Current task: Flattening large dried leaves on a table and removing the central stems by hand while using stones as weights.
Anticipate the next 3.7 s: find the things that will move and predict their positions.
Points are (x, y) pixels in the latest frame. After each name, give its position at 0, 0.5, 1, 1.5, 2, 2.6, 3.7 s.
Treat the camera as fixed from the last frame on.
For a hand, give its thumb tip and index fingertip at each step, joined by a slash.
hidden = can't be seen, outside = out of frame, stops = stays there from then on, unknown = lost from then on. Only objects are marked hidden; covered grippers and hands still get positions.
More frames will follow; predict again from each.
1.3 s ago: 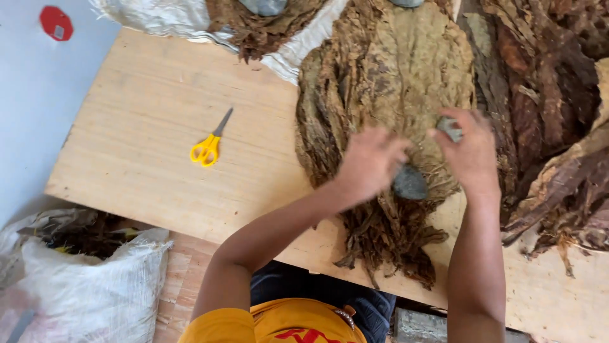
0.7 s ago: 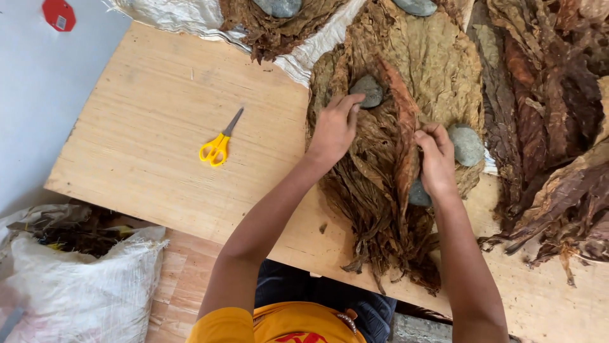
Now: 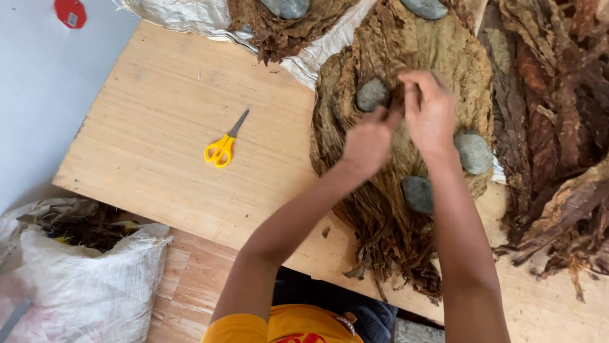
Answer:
speckled gray stone: (372, 94) (366, 101) (423, 59) (369, 100) (374, 101) stops
large tan dried leaf: (411, 124) (409, 127) (405, 126) (406, 134) (405, 130) (405, 128) (416, 144)
left hand: (389, 133)/(393, 125) (397, 141)/(401, 132) (354, 100)/(348, 101) (337, 100)/(334, 104) (342, 103)/(339, 106) (341, 103)/(337, 104) (353, 160)/(356, 144)
right hand: (403, 88)/(393, 82) (369, 118)/(358, 87) (411, 86)/(415, 41) (362, 114)/(363, 87) (364, 69)/(372, 58) (361, 56)/(366, 53) (369, 199)/(374, 173)

